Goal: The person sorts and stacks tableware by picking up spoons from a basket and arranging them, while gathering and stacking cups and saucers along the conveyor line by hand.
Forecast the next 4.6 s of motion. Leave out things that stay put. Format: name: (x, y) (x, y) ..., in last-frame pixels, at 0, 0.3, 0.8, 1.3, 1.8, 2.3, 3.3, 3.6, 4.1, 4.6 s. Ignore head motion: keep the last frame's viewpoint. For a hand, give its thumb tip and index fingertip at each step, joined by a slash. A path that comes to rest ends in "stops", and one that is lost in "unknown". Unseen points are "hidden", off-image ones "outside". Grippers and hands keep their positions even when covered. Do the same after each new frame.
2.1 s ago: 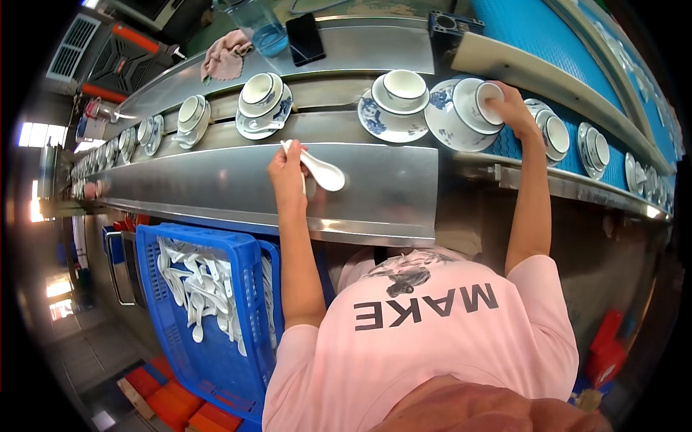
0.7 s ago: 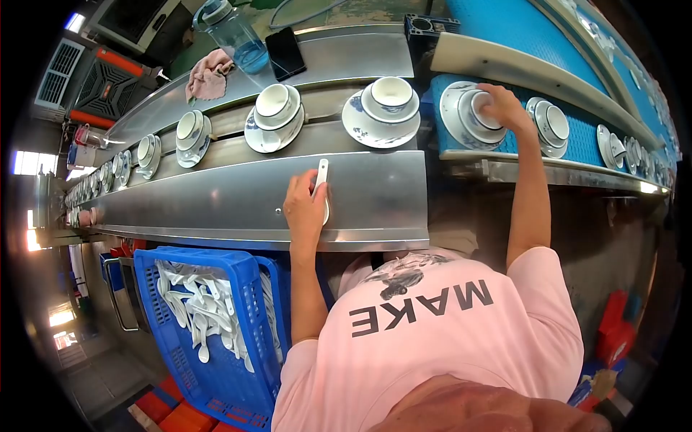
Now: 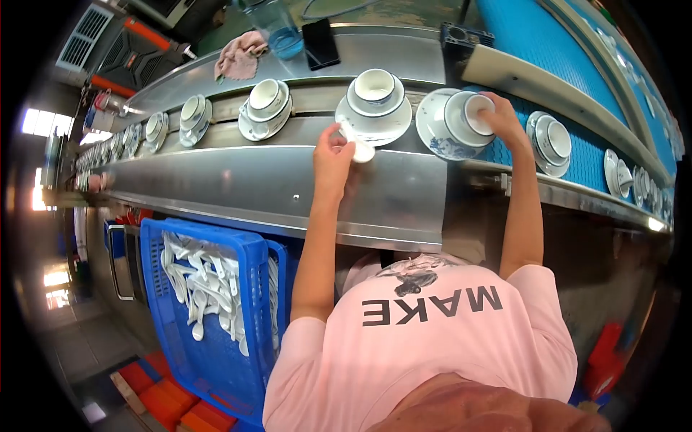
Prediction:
white ceramic spoons: (357, 147) (338, 139) hidden hidden hidden hidden hidden hidden hidden hidden
bunch of white ceramic spoons: hidden hidden hidden hidden hidden (170, 256) (270, 146) (294, 137) (333, 159) (323, 210)
stacked cup, bowl and saucer: (456, 123) (406, 131) (220, 107) stops
stacked cup, bowl and saucer: (549, 143) (549, 143) (549, 143) (502, 134) (465, 124) (437, 125) (288, 102) stops
stacked cup, bowl and saucer: hidden hidden hidden hidden (591, 168) (591, 168) (562, 160) (540, 152) (432, 123) (406, 109)
left hand: (353, 144)/(341, 127) (332, 156)/(327, 143) (172, 244)/(161, 245) (177, 238)/(179, 244) (185, 236)/(179, 243) (170, 247)/(166, 247) (281, 135)/(280, 135) (309, 138)/(305, 141) (351, 157)/(341, 156) (239, 104)/(230, 104)
right hand: (484, 112)/(478, 97) (453, 108)/(449, 102) (489, 85)/(487, 70) (514, 122)/(514, 104) (492, 113)/(487, 99) (450, 103)/(449, 97) (578, 156)/(578, 148) (560, 158)/(557, 143) (462, 117)/(455, 102) (452, 106)/(449, 97)

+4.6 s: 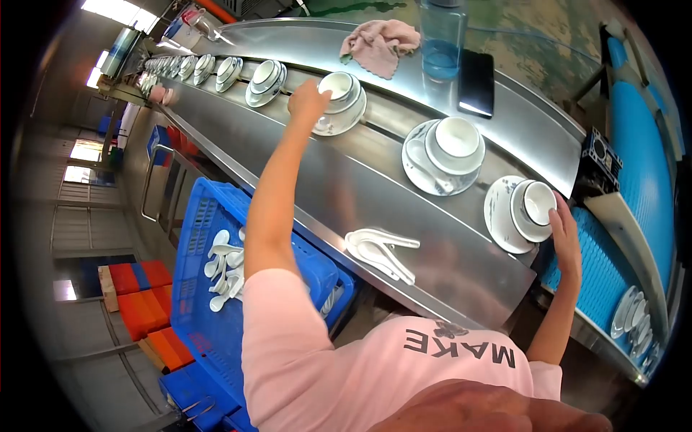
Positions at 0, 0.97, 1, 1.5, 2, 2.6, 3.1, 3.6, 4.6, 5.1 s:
bunch of white ceramic spoons: (379, 252) (387, 249) (387, 250) (393, 236) (407, 181) (438, 194) (452, 208) (439, 195) (468, 214) (470, 193)
stacked cup, bowl and saucer: (627, 312) (627, 312) (619, 296) (595, 273) (529, 215) (498, 184) stops
stacked cup, bowl and saucer: hidden hidden hidden (634, 315) (634, 315) (627, 298) (625, 297) (567, 252) (477, 173) (477, 173)
stacked cup, bowl and saucer: hidden hidden hidden hidden hidden hidden hidden (630, 325) (602, 280) (571, 241)
left hand: (329, 93)/(318, 88) (379, 257)/(393, 237) (380, 259)/(391, 240) (383, 248)/(389, 238) (427, 185)/(417, 174) (467, 199)/(462, 193) (477, 209)/(471, 201) (457, 181)/(454, 183) (494, 204)/(490, 213) (491, 189)/(489, 191)
right hand: (555, 210)/(554, 194) (631, 302)/(629, 306) (632, 301)/(632, 304) (610, 280)/(613, 270) (548, 198)/(549, 182) (638, 306)/(634, 317) (633, 292)/(635, 286) (585, 245)/(589, 226) (609, 277)/(611, 269) (574, 219)/(575, 206)

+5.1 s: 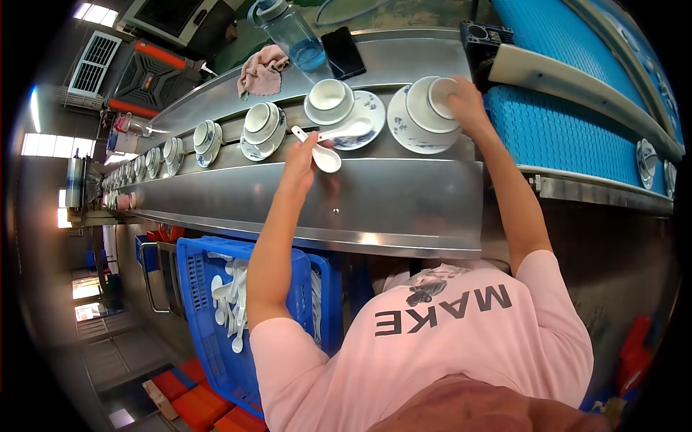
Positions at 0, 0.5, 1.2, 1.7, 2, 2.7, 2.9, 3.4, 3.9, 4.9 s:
white ceramic spoon: hidden hidden hidden hidden hidden hidden hidden hidden (280, 275) (274, 259)
stacked cup, bowl and saucer: (426, 114) (359, 116) stops
stacked cup, bowl and saucer: (647, 163) (647, 163) (616, 141) (606, 132) (553, 114) (403, 111) (380, 111) stops
stacked cup, bowl and saucer: hidden hidden hidden hidden hidden hidden (664, 161) (664, 161) (628, 143) (450, 116)
left hand: (314, 132)/(323, 135) (325, 140)/(327, 134) (433, 136)/(427, 129) (233, 239)/(233, 239) (250, 253)/(245, 250) (309, 269)/(305, 264) (291, 260)/(279, 257) (296, 258)/(280, 251) (279, 279)/(269, 274) (303, 280)/(297, 267)
right hand: (454, 94)/(448, 81) (555, 102)/(557, 94) (607, 139)/(608, 128) (614, 118)/(611, 111) (579, 110)/(571, 96) (446, 101)/(445, 85) (547, 98)/(546, 86) (646, 159)/(651, 158) (634, 128)/(640, 122) (472, 86)/(462, 75)

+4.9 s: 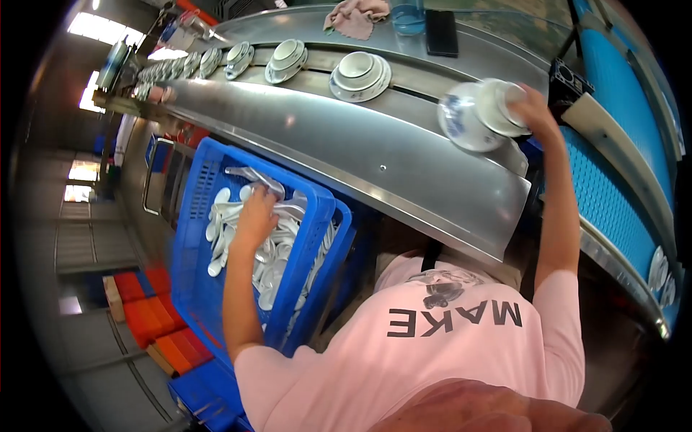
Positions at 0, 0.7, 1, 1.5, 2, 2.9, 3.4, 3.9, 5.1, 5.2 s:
white ceramic spoon: (257, 181) (291, 105) hidden hidden hidden hidden hidden hidden hidden hidden
bunch of white ceramic spoons: hidden hidden hidden hidden (244, 169) (292, 75) (314, 77) (332, 93) (317, 101) (320, 103)
stacked cup, bowl and saucer: (483, 114) (296, 54) stops
stacked cup, bowl and saucer: hidden (646, 245) (646, 245) (646, 245) (646, 245) (646, 245) (646, 245) (646, 245) (349, 71) (350, 73)
left hand: (276, 214)/(276, 199) (276, 90)/(276, 90) (255, 85)/(254, 88) (296, 219)/(284, 191) (243, 177)/(237, 161) (294, 68)/(295, 72) (317, 63)/(320, 64) (339, 86)/(345, 92) (319, 91)/(320, 91) (327, 93)/(329, 93)
right hand: (512, 104)/(507, 92) (595, 172)/(597, 163) (602, 197)/(605, 191) (601, 198)/(601, 191) (600, 198)/(601, 190) (492, 234)/(492, 226) (493, 231)/(493, 227) (562, 231)/(556, 224) (364, 56)/(367, 45) (373, 52)/(374, 45)

